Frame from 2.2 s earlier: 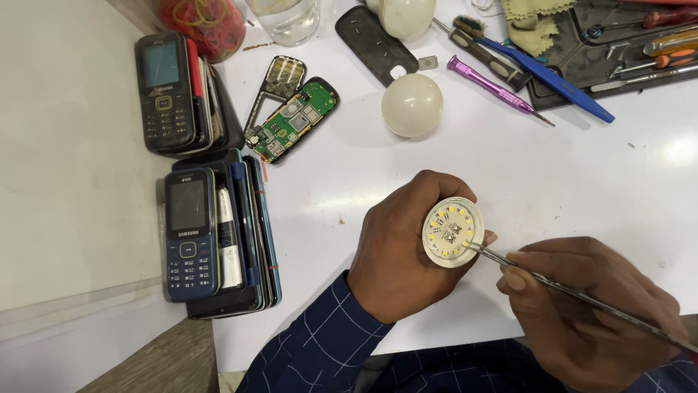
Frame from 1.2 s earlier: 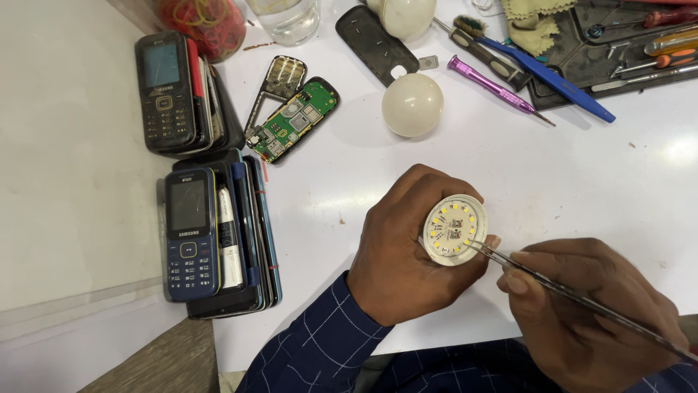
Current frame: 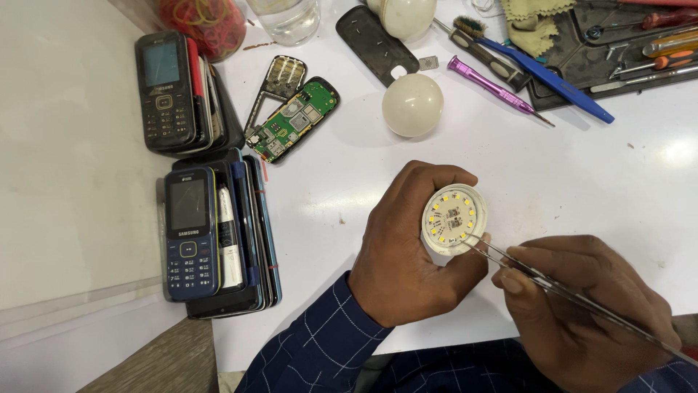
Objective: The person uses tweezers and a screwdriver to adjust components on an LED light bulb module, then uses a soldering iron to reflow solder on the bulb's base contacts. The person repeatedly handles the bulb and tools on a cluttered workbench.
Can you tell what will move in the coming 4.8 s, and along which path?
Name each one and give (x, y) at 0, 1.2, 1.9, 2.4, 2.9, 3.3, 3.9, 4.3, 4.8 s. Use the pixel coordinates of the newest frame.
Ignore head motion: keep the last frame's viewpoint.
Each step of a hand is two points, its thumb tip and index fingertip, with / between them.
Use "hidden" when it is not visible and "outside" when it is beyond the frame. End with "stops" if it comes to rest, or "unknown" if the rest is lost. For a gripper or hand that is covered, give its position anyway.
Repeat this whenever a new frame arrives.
LED bulb body with exposed LED board: (454, 219) (463, 151) (433, 137) (437, 149) (438, 155) (436, 161) (435, 161) stops
curved metal tweezers: (578, 298) (632, 105) (589, 139) (572, 176) (575, 181) (561, 194) (557, 194) (545, 203) (540, 201)
left hand: (480, 251)/(466, 185) (472, 177)/(453, 128) (445, 157)/(425, 110) (449, 171)/(431, 119) (445, 178)/(432, 127) (442, 187)/(433, 134) (440, 188)/(433, 136) (437, 188)/(438, 138) (437, 192)/(432, 141)
right hand: (508, 267)/(527, 248) (543, 119)/(554, 99) (525, 140)/(557, 122) (518, 172)/(541, 140) (520, 177)/(533, 144) (516, 193)/(522, 165) (500, 195)/(502, 172) (490, 202)/(491, 181) (480, 198)/(483, 178)

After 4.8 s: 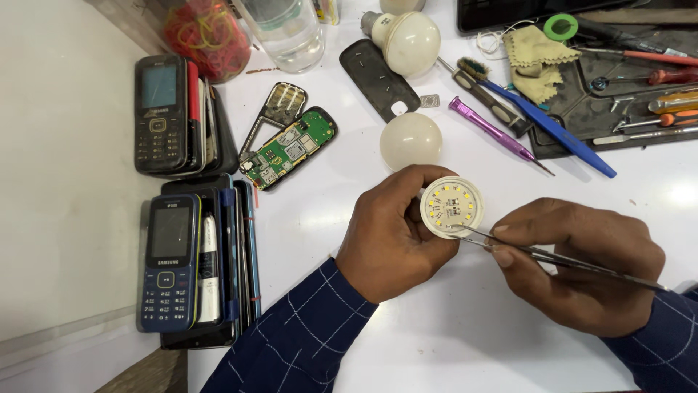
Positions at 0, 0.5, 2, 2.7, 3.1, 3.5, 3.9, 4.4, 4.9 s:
curved metal tweezers: (562, 260) (562, 264) (594, 251) (572, 240) (566, 246) (585, 223) (581, 205) (564, 184) (515, 194)
left hand: (455, 238)/(453, 187) (455, 239)/(459, 186) (453, 240)/(462, 191) (453, 249)/(461, 196) (449, 251)/(461, 195) (450, 253)/(460, 197) (449, 254)/(459, 197) (454, 243)/(447, 193) (458, 241)/(455, 191)
right hand: (500, 249)/(504, 230) (498, 255)/(496, 233) (533, 232)/(529, 213) (515, 228)/(520, 205) (509, 231)/(516, 216) (541, 199)/(531, 209) (549, 186)/(527, 198) (517, 175)/(526, 160) (483, 205)/(486, 172)

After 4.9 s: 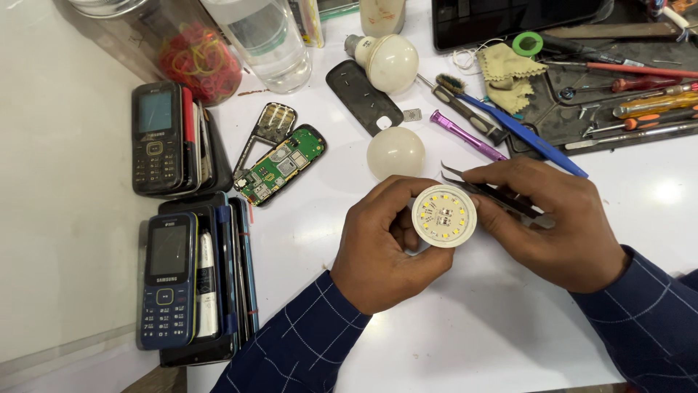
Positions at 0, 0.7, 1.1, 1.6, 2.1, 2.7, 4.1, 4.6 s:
LED bulb body with exposed LED board: (444, 215) (443, 215) (447, 219) (450, 222) (450, 225) (448, 229) (428, 236) (412, 222)
curved metal tweezers: (498, 196) (457, 208) stops
orange and black screwdriver: (649, 120) (649, 120) (633, 122) (571, 165) (502, 178) (489, 157) (558, 238) (564, 283)
left hand: (451, 243)/(446, 197) (447, 245)/(447, 195) (448, 249)/(453, 194) (449, 251)/(451, 198) (448, 253)/(454, 197) (449, 256)/(449, 204) (442, 247)/(435, 220) (444, 240)/(430, 214)
right hand: (473, 208)/(474, 178) (636, 138)/(618, 109) (636, 120)/(634, 114) (641, 132)/(624, 146) (547, 172)/(566, 165) (516, 175)/(519, 165) (499, 241)/(500, 224) (490, 257)/(498, 232)

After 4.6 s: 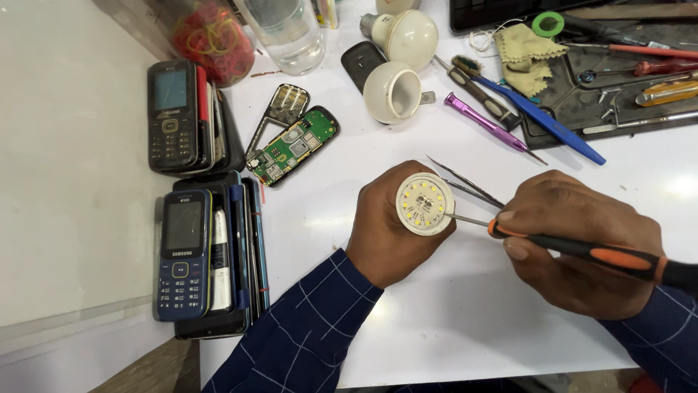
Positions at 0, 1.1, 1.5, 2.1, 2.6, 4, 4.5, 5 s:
LED bulb body with exposed LED board: (424, 204) (431, 210) (434, 215) (419, 202) (426, 204) (442, 225) (445, 231) (440, 237)
orange and black screwdriver: (583, 250) (586, 225) (572, 239) (575, 240) (597, 222) (582, 231) (575, 233) (582, 200)
left hand: (456, 223)/(443, 196) (446, 220)/(440, 196) (445, 222)/(440, 203) (450, 213)/(437, 198) (456, 210)/(443, 187) (461, 237)/(453, 215) (455, 244)/(444, 236) (451, 263)/(446, 245)
right hand: (504, 238)/(513, 212) (524, 222)/(521, 207) (504, 234)/(498, 221) (514, 230)/(504, 209) (562, 213)/(551, 196) (511, 224)/(515, 201) (504, 232)/(500, 210) (522, 217)/(516, 203)

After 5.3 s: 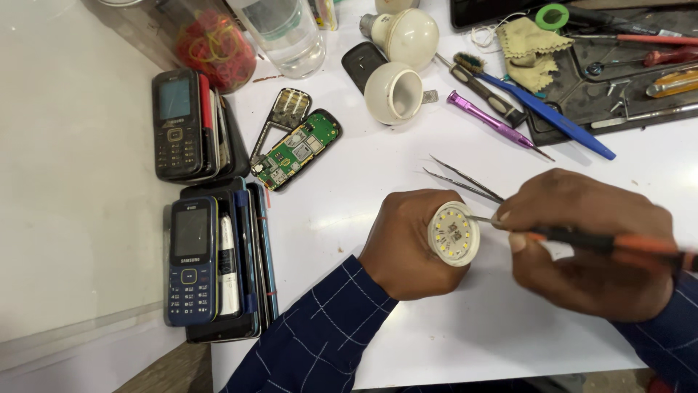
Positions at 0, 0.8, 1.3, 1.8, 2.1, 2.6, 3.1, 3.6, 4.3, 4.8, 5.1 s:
LED bulb body with exposed LED board: (453, 233) (448, 240) (452, 228) (456, 200) (465, 203) (458, 191) (451, 177) (463, 196) (435, 186) (441, 185) (444, 189)
orange and black screwdriver: (589, 241) (589, 184) (599, 182) (649, 144) (645, 145) (646, 134) (617, 129) (501, 143) (498, 138) (486, 141) (484, 142)
left hand: (468, 247)/(457, 238) (460, 262)/(451, 249) (465, 259)/(463, 226) (438, 179)/(471, 183) (443, 186)/(482, 176) (453, 191)/(460, 157) (435, 172)/(462, 141) (470, 220)/(455, 163) (461, 209)/(437, 144) (457, 194)/(431, 139) (406, 154)/(435, 162)
right hand: (513, 235)/(511, 216) (532, 213)/(518, 202) (540, 206)/(533, 190) (623, 143)/(602, 141) (617, 146)/(596, 142) (617, 134)/(598, 138) (555, 145)/(560, 157) (506, 173)/(537, 165) (513, 167)/(536, 147) (514, 165)/(529, 139) (511, 169)/(519, 152)

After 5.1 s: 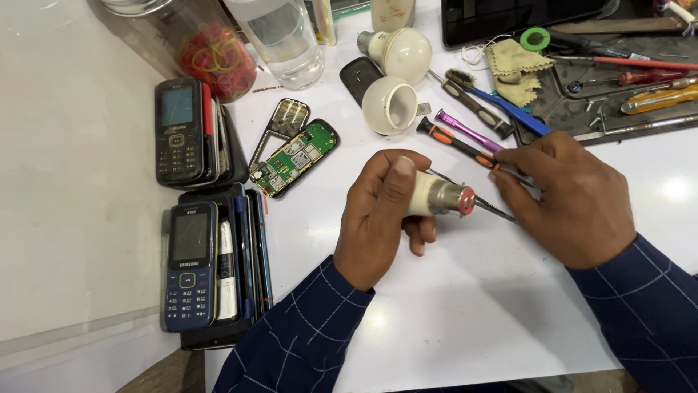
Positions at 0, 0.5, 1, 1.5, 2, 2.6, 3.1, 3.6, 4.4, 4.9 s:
LED bulb body with exposed LED board: (436, 195) (443, 194) (396, 173) (442, 206) (444, 207) stops
orange and black screwdriver: (472, 153) (467, 150) (578, 218) (614, 219) (584, 224) (573, 235) (575, 239) (575, 243) stops
left hand: (400, 162)/(428, 171) (440, 192)/(430, 176) (417, 178)/(407, 150) (462, 228)/(459, 182) (468, 226)/(460, 187) stops
right hand: (498, 179)/(505, 163) (487, 179)/(503, 169) (502, 219)/(508, 202) (558, 179)/(529, 174) (506, 214)/(513, 202) (503, 222)/(510, 204) (507, 220)/(516, 208) (506, 217)/(508, 209) (509, 216)/(511, 208) (515, 218)/(515, 210)

